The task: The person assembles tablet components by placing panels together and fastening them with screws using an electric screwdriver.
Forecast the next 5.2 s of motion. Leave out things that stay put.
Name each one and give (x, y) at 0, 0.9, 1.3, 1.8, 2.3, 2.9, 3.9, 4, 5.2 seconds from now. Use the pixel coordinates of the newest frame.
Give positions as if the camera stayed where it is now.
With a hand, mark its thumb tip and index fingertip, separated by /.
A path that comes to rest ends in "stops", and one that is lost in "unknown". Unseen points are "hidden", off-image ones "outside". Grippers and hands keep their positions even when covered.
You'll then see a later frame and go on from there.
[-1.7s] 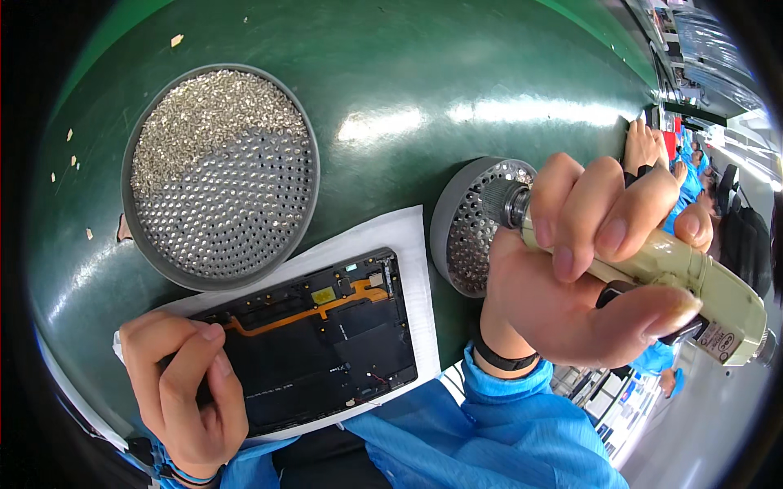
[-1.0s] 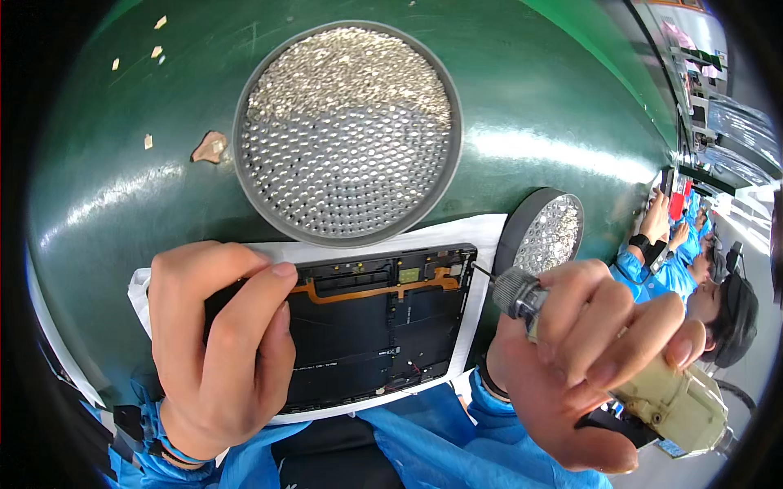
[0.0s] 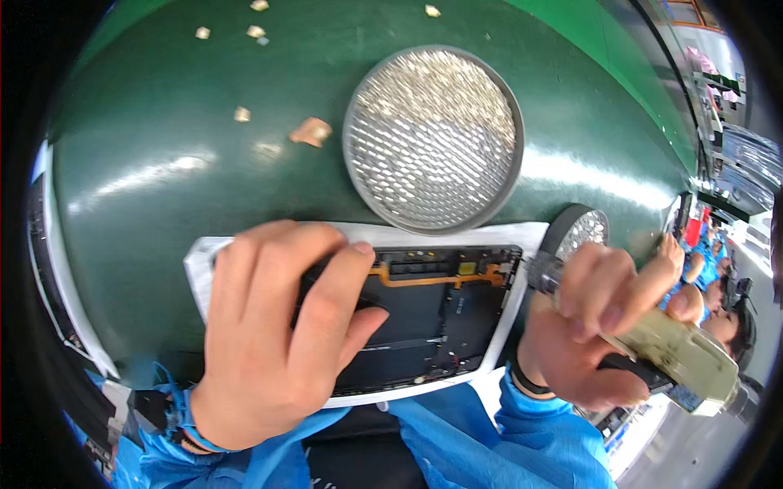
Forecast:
pale green electric screwdriver: (642, 333) (642, 345) (658, 347) (645, 301) (640, 302) (600, 389) (584, 381) (599, 377) (635, 386)
left hand: (357, 315)/(361, 253) (328, 322)/(358, 270) (326, 316)/(346, 267) (339, 313)/(345, 271) (338, 311)/(342, 273) (347, 321)/(362, 272) (343, 323)/(358, 279) (343, 324)/(358, 280) (356, 317)/(360, 278)
right hand: (628, 448)/(689, 318) (651, 477)/(715, 329) (691, 441)/(743, 338) (684, 432)/(736, 221) (662, 468)/(733, 258) outside/(730, 405) outside/(680, 487) outside/(716, 436) unknown

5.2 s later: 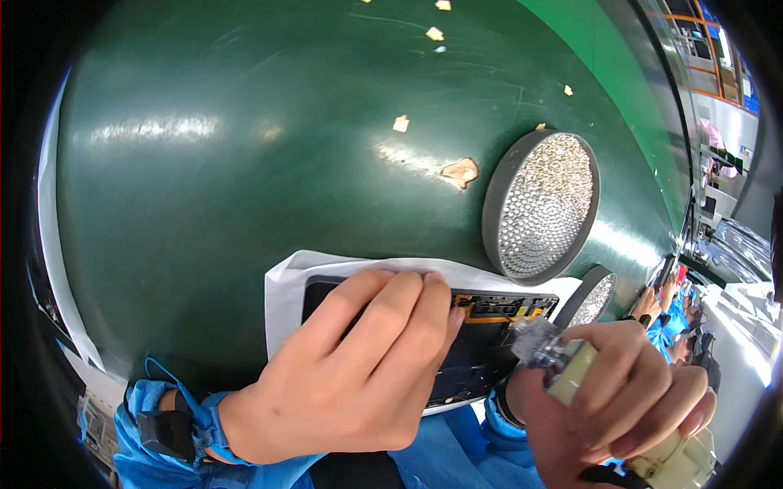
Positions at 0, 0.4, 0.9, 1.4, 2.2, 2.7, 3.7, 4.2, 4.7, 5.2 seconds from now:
pale green electric screwdriver: (624, 410) (616, 410) (605, 410) (654, 388) (712, 400) stops
black tablet panel with orange cable on white sheet: (447, 348) (447, 348) (447, 348) (445, 400) outside hidden hidden hidden hidden hidden
black tablet panel with orange cable on white sheet: hidden hidden hidden hidden hidden hidden hidden (73, 215) (44, 253) (57, 260)
left hand: (425, 341)/(448, 308) (423, 339)/(433, 312) (434, 340)/(448, 316) (298, 397)/(272, 338) unknown

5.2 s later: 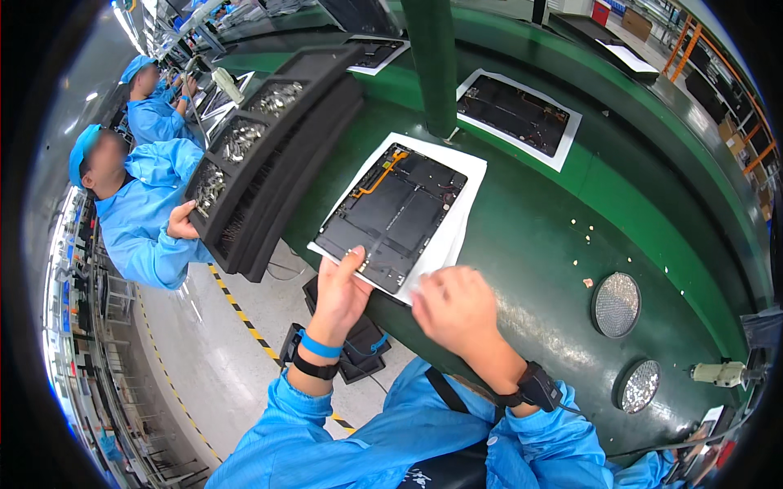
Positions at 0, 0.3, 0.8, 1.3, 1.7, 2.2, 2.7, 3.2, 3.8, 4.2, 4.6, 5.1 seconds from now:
pale green electric screwdriver: (719, 373) (719, 373) (719, 373) (719, 373) (719, 373) (719, 373) (719, 373) (719, 373) (708, 358) (670, 416) (669, 418) (668, 408)
black tablet panel with orange cable on white sheet: (391, 216) (385, 209) (340, 209) (471, 335) (466, 353) (510, 367) (544, 361) (545, 364) (541, 380) stops
black tablet panel with orange cable on white sheet: hidden (425, 252) (426, 200) (394, 213) stops
left hand: (361, 250)/(360, 224) (334, 241)/(343, 221) (271, 279)/(285, 249) (398, 339)/(419, 299) (418, 353)/(435, 321) (468, 345)/(476, 320) (510, 321)/(517, 313) (514, 322)/(525, 315) (567, 348)/(592, 334) (564, 350)/(588, 342) stops
right hand: (423, 292)/(430, 283) (413, 318)/(404, 298) (375, 298)/(369, 271) (585, 390)/(584, 385) (561, 372)/(574, 374) (580, 401)/(584, 405) (585, 398)/(589, 405) (598, 399)/(610, 404) (711, 383)/(722, 392) (673, 421)/(691, 411) (675, 412)/(691, 403) (675, 405)/(691, 399)

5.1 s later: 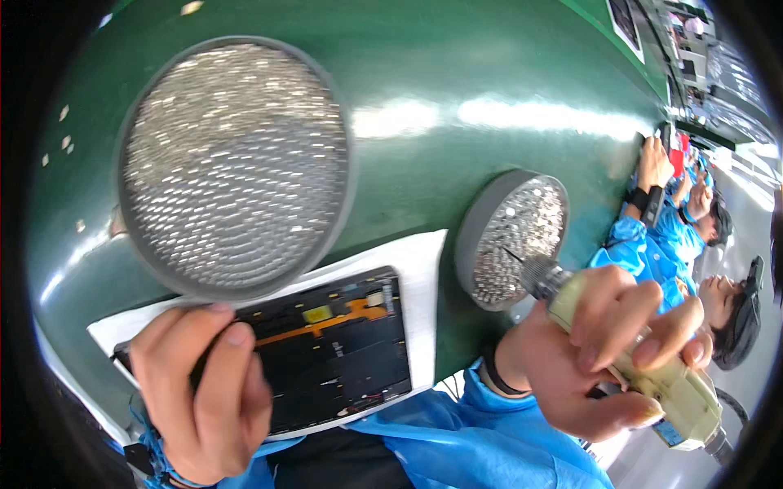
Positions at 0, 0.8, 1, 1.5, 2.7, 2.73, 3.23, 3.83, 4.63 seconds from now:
pale green electric screwdriver: (630, 355) (581, 413) (566, 424) outside outside outside outside outside outside
left hand: (231, 358)/(238, 327) (264, 367)/(244, 348) (264, 369)/(242, 350) (205, 382)/(181, 366) (190, 381)/(179, 348) (189, 380)/(178, 346) (195, 393)/(176, 351) (203, 402)/(181, 352) (198, 395)/(179, 353)

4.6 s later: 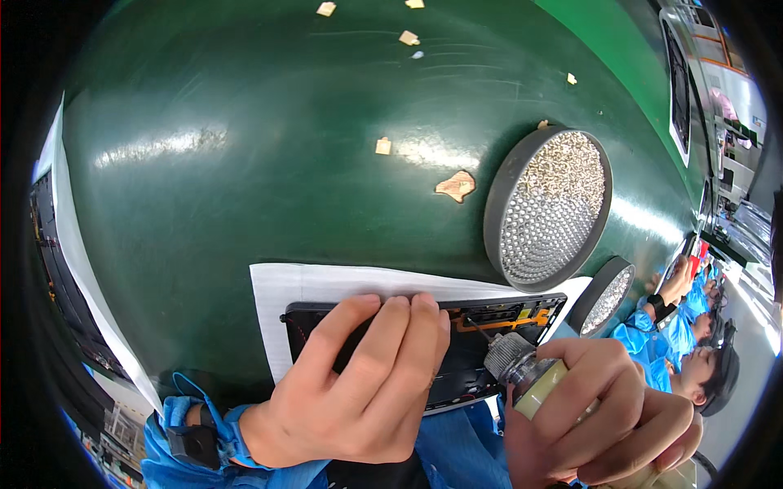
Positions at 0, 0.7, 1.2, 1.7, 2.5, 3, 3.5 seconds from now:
pale green electric screwdriver: (593, 428) (569, 419) (579, 432) (654, 356) (626, 436) (568, 429) (570, 435)
left hand: (408, 359)/(433, 318) (412, 362)/(433, 326) (414, 353)/(430, 321) (412, 354)/(427, 320) (431, 347)/(439, 319) stops
right hand: outside/(688, 458) outside/(662, 457) outside/(648, 461) outside/(727, 347) outside/(712, 453) outside/(670, 441) outside/(683, 465)

